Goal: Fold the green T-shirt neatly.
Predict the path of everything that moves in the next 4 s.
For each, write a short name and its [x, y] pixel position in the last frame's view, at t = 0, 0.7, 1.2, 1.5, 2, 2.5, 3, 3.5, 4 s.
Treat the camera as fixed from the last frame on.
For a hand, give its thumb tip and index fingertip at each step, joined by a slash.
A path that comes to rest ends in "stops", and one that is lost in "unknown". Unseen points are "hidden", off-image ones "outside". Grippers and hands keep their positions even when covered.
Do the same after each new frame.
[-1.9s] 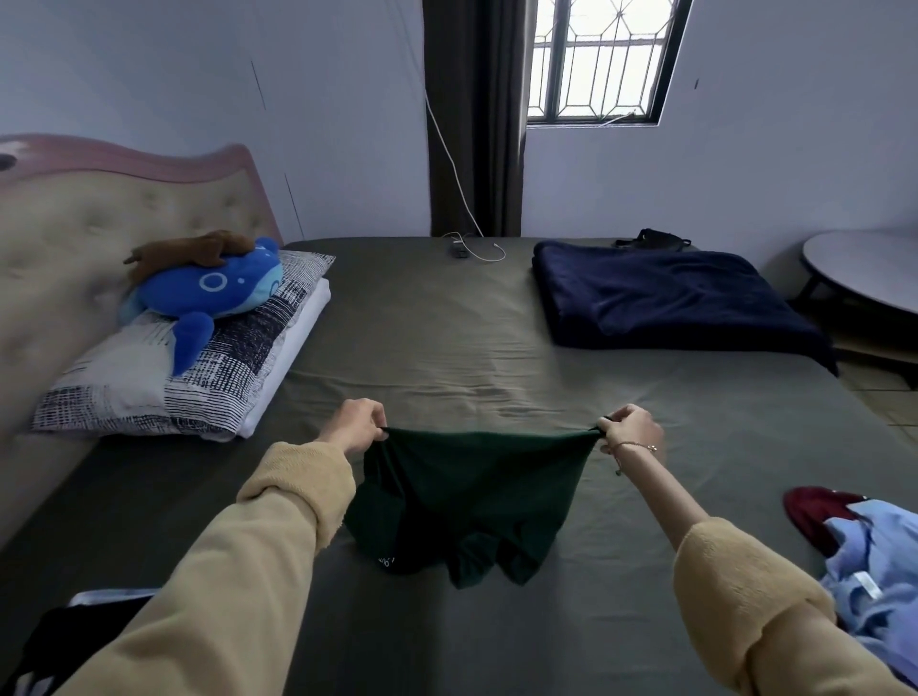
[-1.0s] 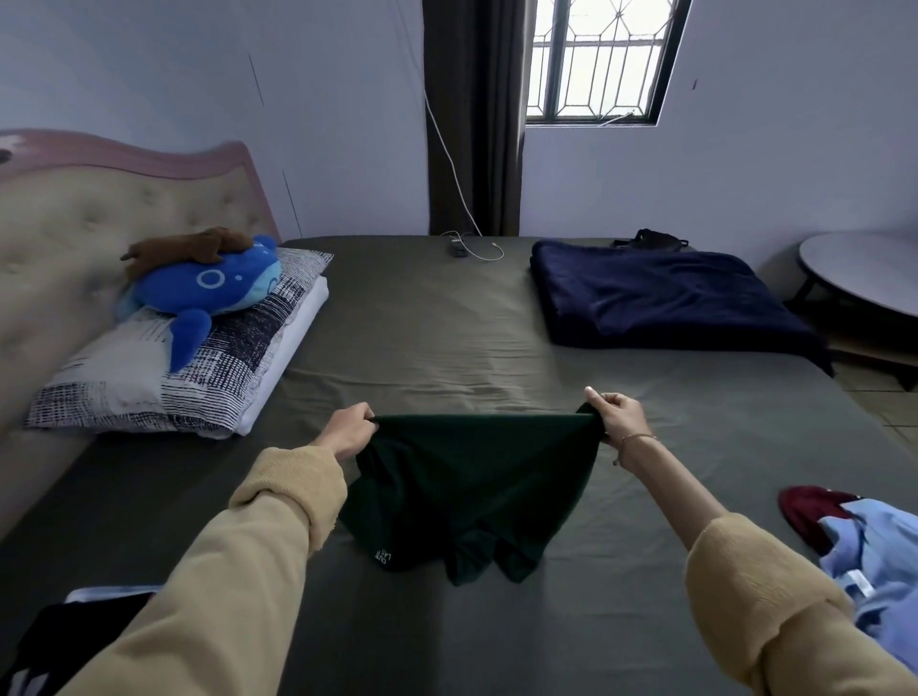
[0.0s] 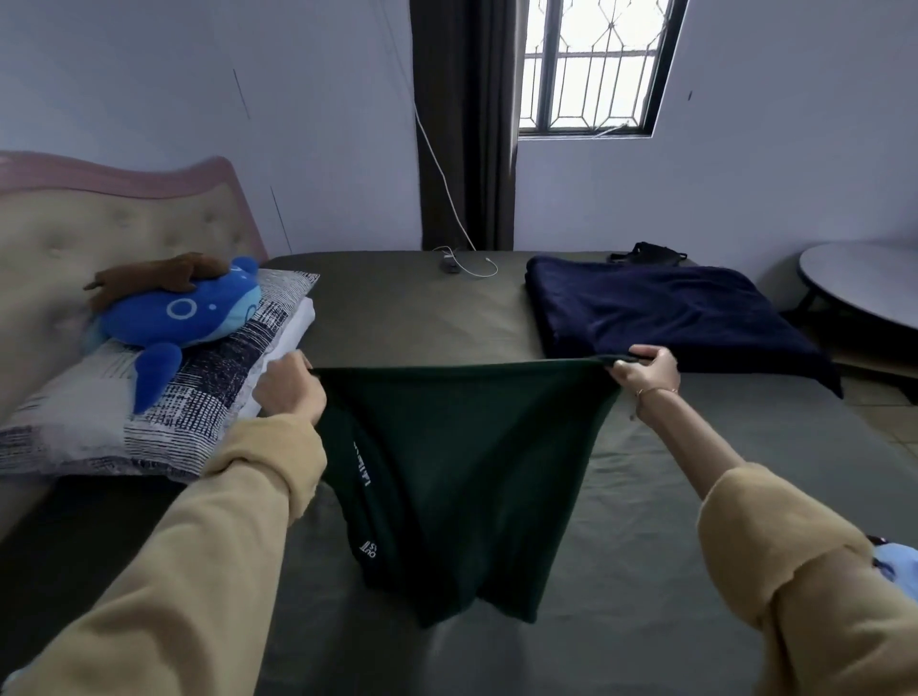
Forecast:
green T-shirt with white music print: [459, 474] [470, 449] [481, 582] [486, 636] [492, 645] [487, 643] [472, 640] [468, 643] [452, 635]
left hand: [296, 373]/[301, 366] [348, 479]/[353, 475] [351, 691]/[371, 694] outside outside outside/[318, 662] outside outside [285, 650]/[278, 653]
right hand: [612, 365]/[629, 355] [664, 480]/[647, 471] outside outside outside outside outside outside [320, 587]/[313, 578]

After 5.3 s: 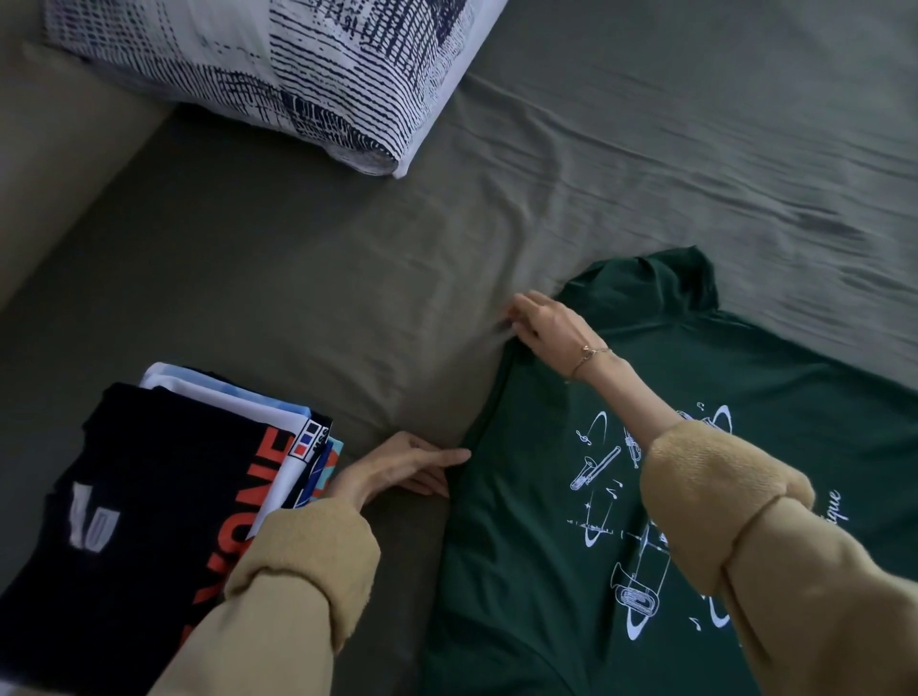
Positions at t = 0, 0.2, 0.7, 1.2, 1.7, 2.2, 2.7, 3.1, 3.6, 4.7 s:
green T-shirt with white music print: [796, 538] [794, 534] [803, 612] [822, 637] [828, 644] [830, 645] [842, 664] [831, 645] [834, 650] [808, 595]
left hand: [471, 457]/[463, 469] [467, 480]/[458, 474] [462, 487]/[455, 492] [459, 663]/[441, 676] outside outside outside outside outside [467, 465]/[439, 466]
right hand: [522, 325]/[513, 316] [540, 340]/[522, 316] [526, 520]/[509, 511] outside outside outside outside outside outside [661, 549]/[695, 504]

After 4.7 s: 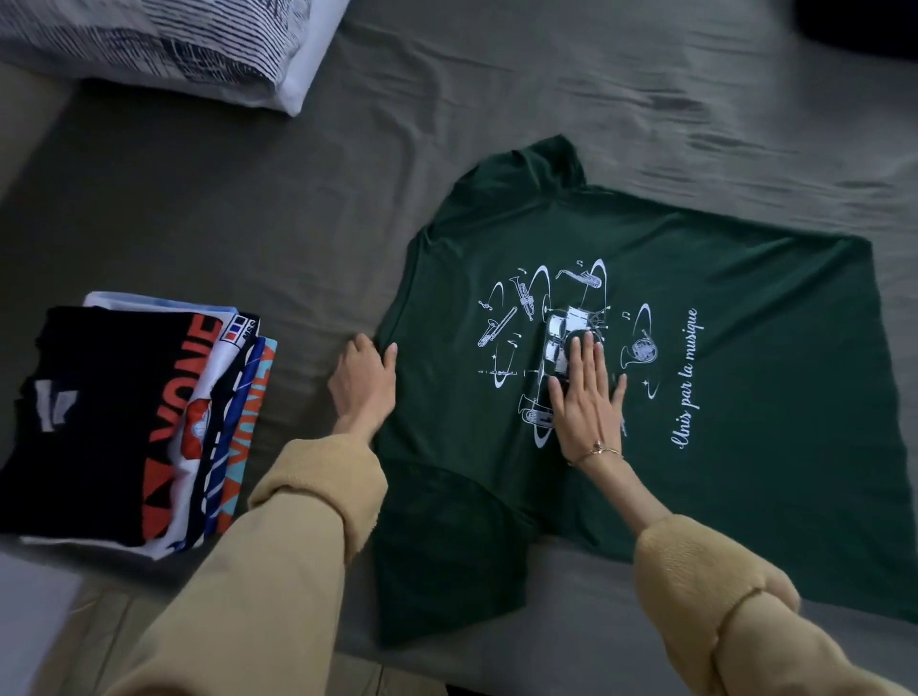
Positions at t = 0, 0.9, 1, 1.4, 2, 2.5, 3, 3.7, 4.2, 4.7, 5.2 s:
green T-shirt with white music print: [660, 376] [664, 377] [659, 376] [656, 374] [644, 381] [644, 377] [649, 373] [660, 368] [658, 369] [660, 371] [644, 336]
left hand: [387, 340]/[367, 351] [572, 371]/[548, 327] [610, 382]/[587, 338] [733, 392]/[709, 346] [642, 232]/[629, 201] [638, 218]/[640, 182] [638, 216]/[637, 183] [683, 243]/[680, 208] [676, 246]/[671, 209] [470, 160]/[451, 159] [499, 171]/[479, 189]
right hand: [552, 373]/[578, 337] [754, 440]/[781, 408] [782, 453]/[811, 424] [857, 451]/[892, 431] [818, 291]/[858, 266] [798, 247]/[808, 219] [837, 224]/[825, 253] [751, 268]/[757, 240] [795, 260]/[830, 235] [589, 184]/[596, 176] [563, 158]/[570, 158]

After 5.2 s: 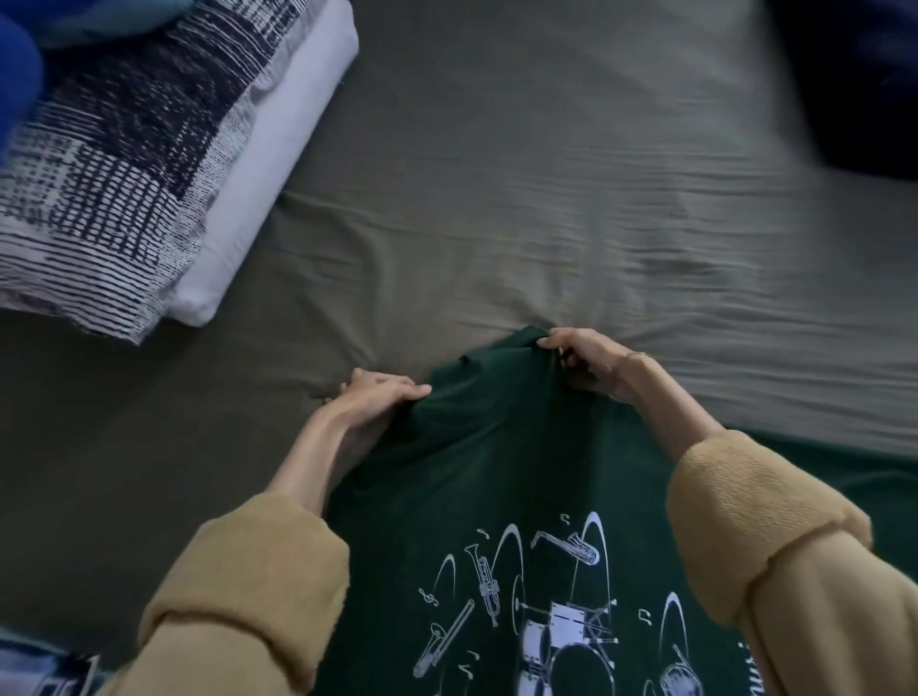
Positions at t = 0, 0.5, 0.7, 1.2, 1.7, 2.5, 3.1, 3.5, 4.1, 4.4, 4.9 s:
green T-shirt with white music print: [674, 653] [662, 617] [660, 619] [660, 624] [642, 605] [627, 593] [628, 591] [632, 587] [618, 556] [613, 550] [631, 576]
left hand: [448, 384]/[431, 390] [427, 378]/[449, 359] [450, 350]/[463, 378] [460, 356]/[468, 386] [452, 373]/[459, 380] [445, 372]/[457, 367] [420, 345]/[420, 375] [405, 356]/[399, 386] [399, 355]/[403, 386] [395, 353]/[396, 385] [409, 359]/[399, 376]
right hand: [536, 347]/[545, 349] [529, 351]/[534, 353] [517, 338]/[537, 353] [508, 325]/[526, 349] [509, 326]/[513, 321] [468, 316]/[493, 303] [469, 303]/[499, 286] [493, 310]/[505, 302] [447, 288]/[471, 291] [449, 266]/[464, 268] [508, 327]/[532, 319]

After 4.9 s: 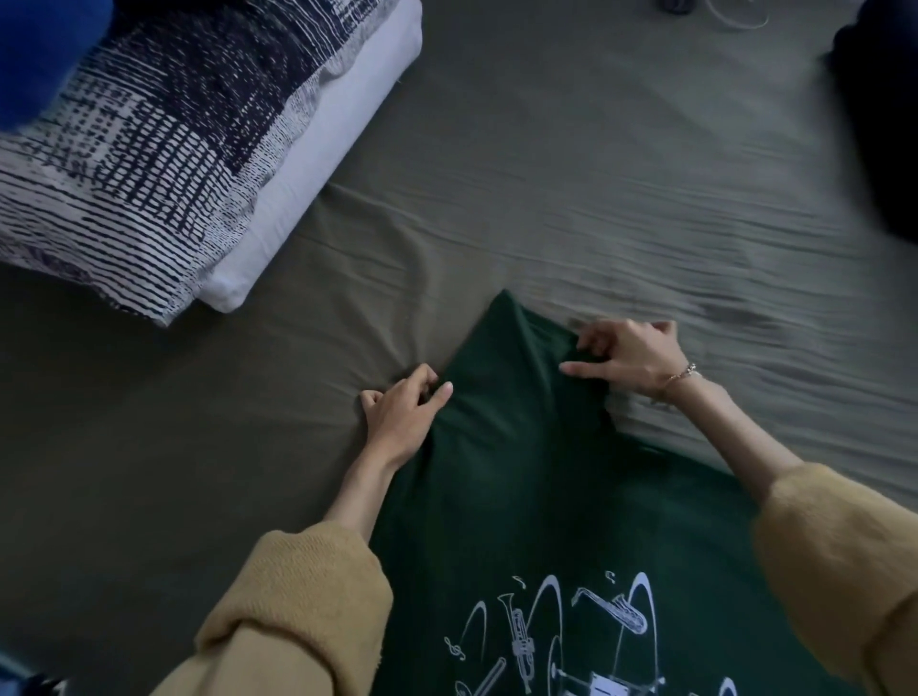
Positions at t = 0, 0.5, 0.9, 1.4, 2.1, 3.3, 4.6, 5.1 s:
green T-shirt with white music print: [681, 653] [703, 683] [698, 688] outside outside outside outside outside
left hand: [447, 377]/[434, 394] [443, 370]/[436, 397] [427, 428]/[415, 429] [415, 417]/[411, 395] [619, 589]/[572, 495] outside outside outside
right hand: [559, 357]/[583, 352] [593, 359]/[600, 355] [589, 360]/[604, 354] [577, 391]/[583, 356] [835, 590]/[866, 530] outside outside outside

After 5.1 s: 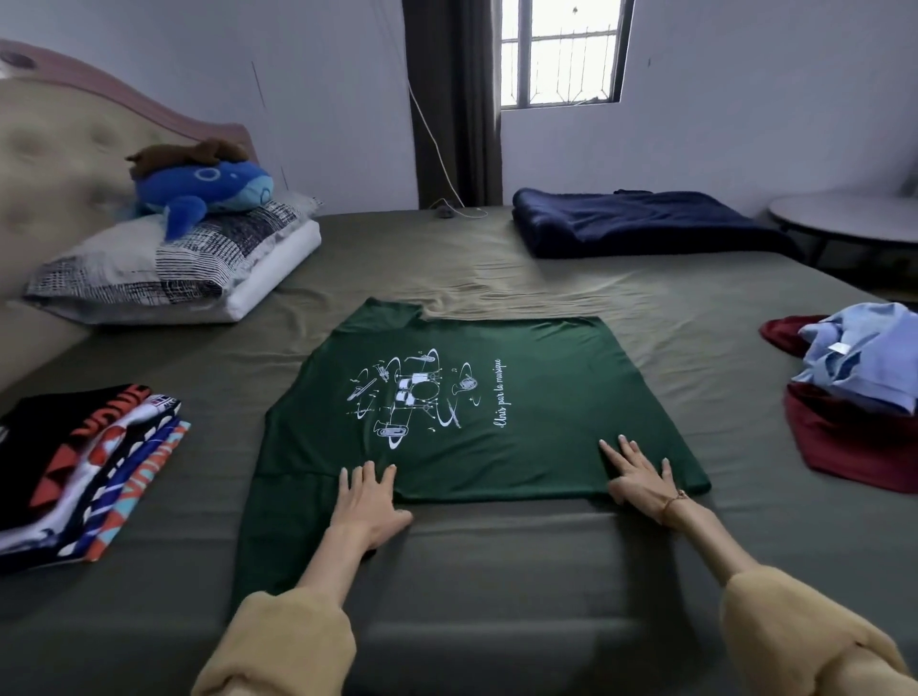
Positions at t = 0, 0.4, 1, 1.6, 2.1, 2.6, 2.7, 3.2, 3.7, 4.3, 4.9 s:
green T-shirt with white music print: [480, 393] [482, 391] [487, 392] [485, 380] [483, 371] [484, 371] [486, 368] [484, 371] [481, 373] [499, 424] [522, 472]
left hand: [403, 505]/[390, 458] [378, 491]/[395, 453] [358, 461]/[373, 455] [377, 385]/[384, 388] [374, 377]/[376, 376] [514, 391]/[504, 371] [512, 393]/[501, 372] [440, 432]/[443, 388] [367, 431]/[386, 385] [358, 498]/[388, 440] [368, 556]/[394, 487]
right hand: [610, 490]/[598, 440] [651, 485]/[631, 473] [670, 450]/[653, 446] [642, 384]/[645, 376] [639, 372]/[649, 371] [551, 397]/[551, 380] [567, 400]/[563, 376] [604, 425]/[569, 384] [619, 436]/[583, 385] [679, 496]/[629, 439] [746, 558]/[674, 484]

